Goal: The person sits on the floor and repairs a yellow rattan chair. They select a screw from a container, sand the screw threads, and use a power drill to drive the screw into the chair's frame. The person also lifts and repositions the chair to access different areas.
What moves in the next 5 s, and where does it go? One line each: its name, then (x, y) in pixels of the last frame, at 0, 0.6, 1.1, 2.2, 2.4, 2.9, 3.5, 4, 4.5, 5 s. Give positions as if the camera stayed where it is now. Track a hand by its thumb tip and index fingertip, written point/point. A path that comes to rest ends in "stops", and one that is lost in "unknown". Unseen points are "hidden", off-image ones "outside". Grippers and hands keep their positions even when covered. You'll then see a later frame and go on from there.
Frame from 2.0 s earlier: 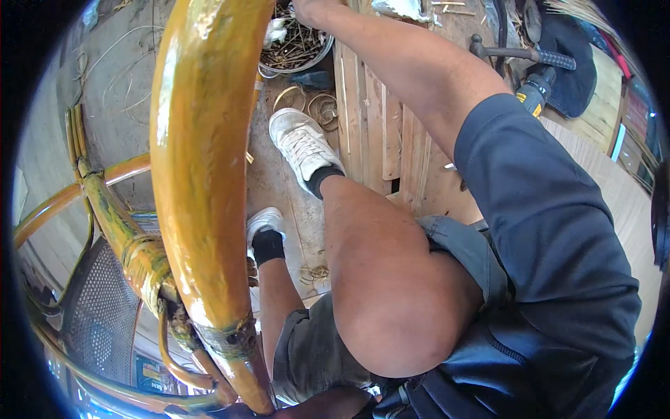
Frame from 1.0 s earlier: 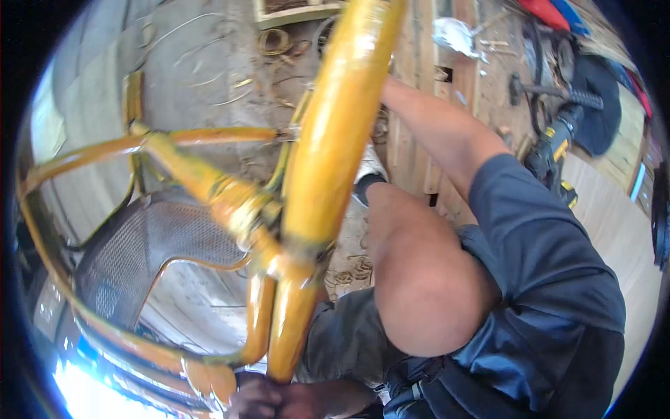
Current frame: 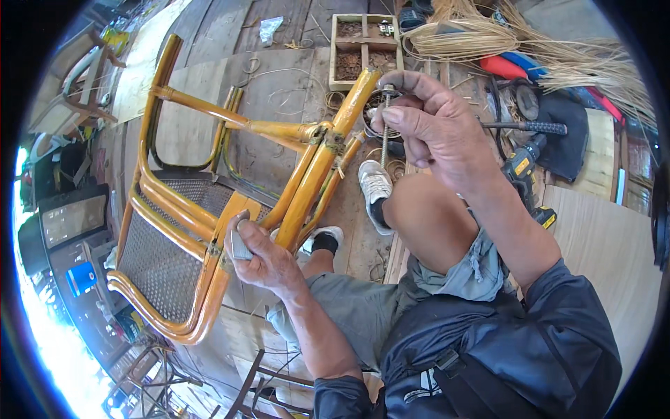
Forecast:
yellow rattan chair: (225, 189) (209, 210) stops
long metal screw: (385, 126) (344, 176) (333, 175) (301, 198) (304, 194) (318, 185) (325, 185) (327, 189) (326, 191) (335, 202)
flat grey sanding strip: (240, 244) (329, 208) (324, 205) (259, 228) (262, 228) (285, 223) (295, 222) (308, 220) (308, 224) (319, 231)
left hand: (242, 226)/(245, 214) (333, 198)/(327, 187) (333, 203)/(322, 193) (269, 216)/(276, 211) (276, 215)/(280, 209) (294, 211)/(309, 210) (304, 209)/(325, 215) (329, 213)/(321, 204) (333, 215)/(316, 206) (335, 221)/(323, 222)
right hand: (395, 107)/(381, 84) (345, 161)/(340, 149) (343, 153)/(334, 139) (331, 190)/(319, 175) (329, 185)/(316, 169) (331, 177)/(321, 160) (334, 175)/(326, 164) (334, 183)/(325, 167) (340, 165)/(326, 158) (341, 194)/(332, 179)

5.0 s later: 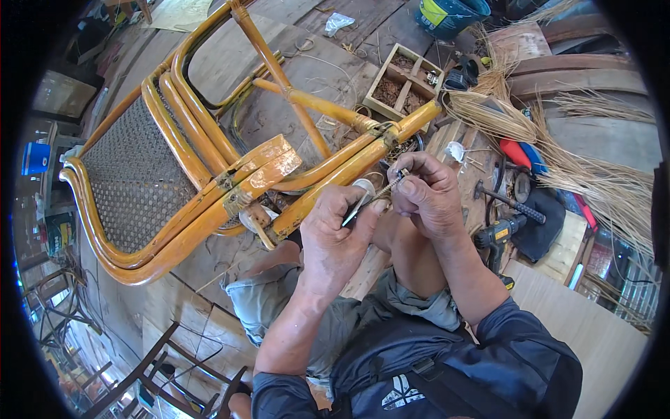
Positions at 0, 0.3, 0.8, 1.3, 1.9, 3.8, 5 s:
flat grey sanding strip: (355, 208) (355, 206) (358, 202) (354, 195) (337, 209) (372, 205) (434, 164)
left hand: (375, 205)/(364, 201) (387, 208)/(376, 202) (378, 200)/(386, 211) (368, 193)/(377, 200) (364, 196)/(358, 188) (343, 182)/(392, 183) (447, 169)/(444, 176)
right hand: (403, 181)/(395, 167) (401, 184)/(395, 167) (402, 185)/(396, 168) (400, 201)/(399, 180) (408, 189)/(399, 174) (410, 161)/(412, 163) (482, 227)/(481, 224)

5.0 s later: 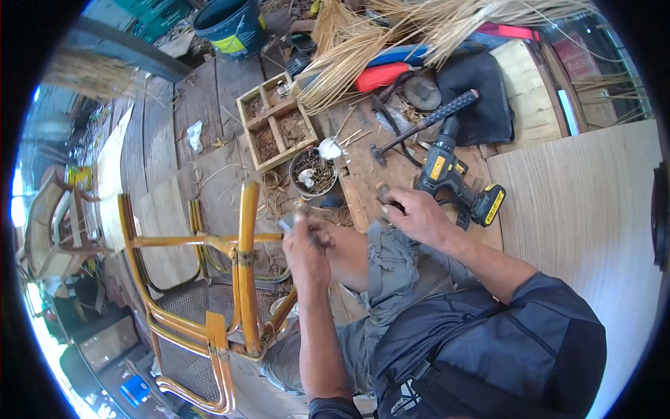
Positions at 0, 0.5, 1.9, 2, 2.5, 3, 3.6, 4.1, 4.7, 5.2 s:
flat grey sanding strip: (287, 226) (383, 117) (517, 102) (515, 98) hidden hidden hidden hidden hidden hidden
left hand: (300, 217)/(310, 215) (398, 121)/(397, 125) (434, 176)/(445, 179) (416, 201)/(434, 200) (339, 283)/(371, 264) (356, 308)/(353, 296) (324, 317)/(328, 312) (329, 310)/(335, 306) (330, 307)/(335, 302) (340, 297)/(341, 289)
right hand: (385, 213)/(387, 206) (439, 227)/(439, 224) (520, 117)/(521, 116) (515, 109)/(517, 109) (506, 106)/(503, 104) (369, 309)/(365, 303) (388, 172)/(387, 166) (399, 144)/(400, 143) (387, 147)/(394, 148) (388, 132)/(381, 128)

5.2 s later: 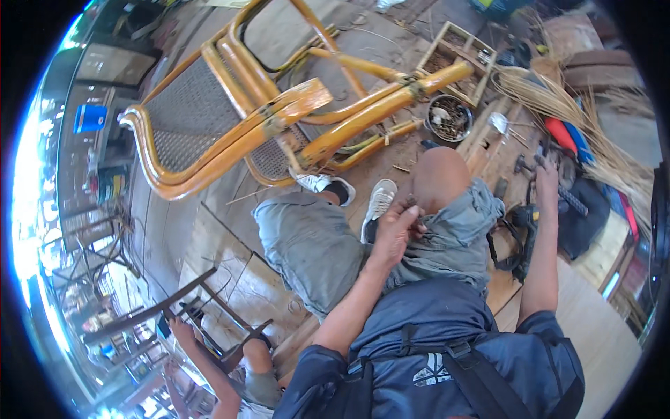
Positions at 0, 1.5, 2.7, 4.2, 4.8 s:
left hand: (413, 208)/(416, 204) (333, 191)/(331, 176) (214, 133)/(210, 131) (411, 206)/(410, 194) (226, 221)/(223, 212)
right hand: (536, 164)/(532, 157) (452, 141)/(450, 135) (452, 143)/(449, 138) (528, 149)/(526, 139) (527, 141)/(531, 130)

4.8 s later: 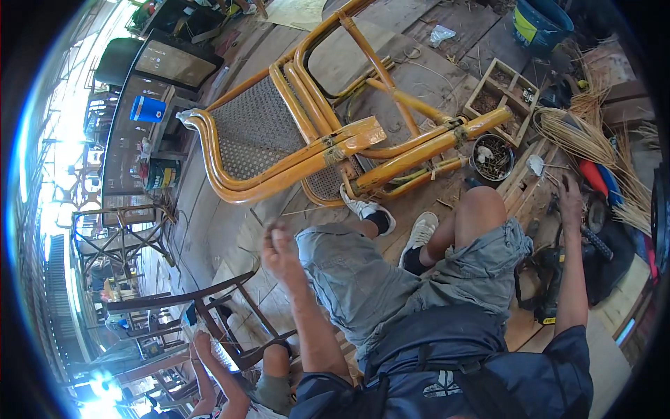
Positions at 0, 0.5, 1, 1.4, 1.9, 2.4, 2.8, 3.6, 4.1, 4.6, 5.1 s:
yellow rattan chair: (319, 117) (318, 117) (316, 119) (300, 103) (301, 114) (322, 156) (341, 175) (348, 171) (318, 185) (303, 185) (293, 199)
left hand: (278, 229)/(275, 221) (215, 178)/(223, 176) (206, 176)/(215, 173) (194, 151)/(201, 152) (196, 149)/(206, 147) (222, 224)/(229, 217) (262, 273)/(266, 261) (219, 236)/(234, 236) (215, 243)/(229, 243) (213, 246)/(218, 239) (214, 254)/(219, 244)
right hand: (560, 184)/(564, 173) (500, 113)/(496, 114) (485, 96)/(485, 98) (455, 68)/(456, 75) (456, 72)/(457, 76) (494, 129)/(492, 128) (499, 132)/(505, 131) (503, 132)/(511, 133) (375, 206)/(370, 201) (378, 224)/(365, 223) (388, 209)/(382, 197)

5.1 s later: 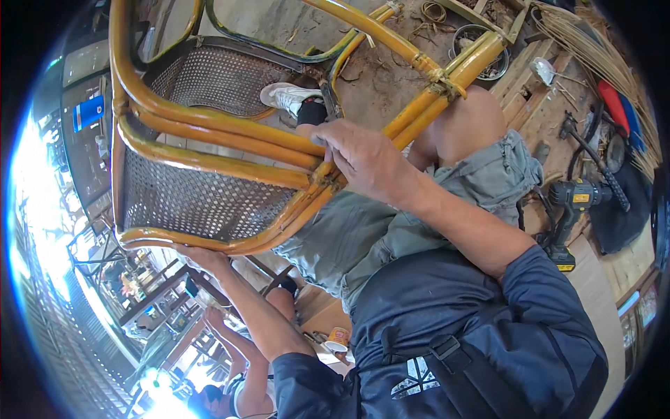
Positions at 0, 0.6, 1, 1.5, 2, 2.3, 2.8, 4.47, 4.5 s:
yellow rattan chair: (246, 136) (245, 144) (241, 151) (246, 166) (238, 166) (238, 163) (231, 144) (252, 103) (254, 102)
left hand: (174, 244)/(178, 225) (174, 248)/(178, 229) (174, 243)/(180, 229) (170, 231)/(189, 218) (170, 228)/(188, 217) (171, 227)/(188, 217) (176, 229)/(192, 217) (218, 239)/(221, 228) (219, 238)/(223, 227)
right hand: (334, 148)/(320, 136) (335, 152)/(319, 138) (304, 147)/(313, 138) (287, 139)/(310, 123) (274, 140)/(313, 111) (282, 137)/(316, 107) (389, 37)/(406, 30) (440, 34)/(450, 30) (439, 34)/(448, 30)

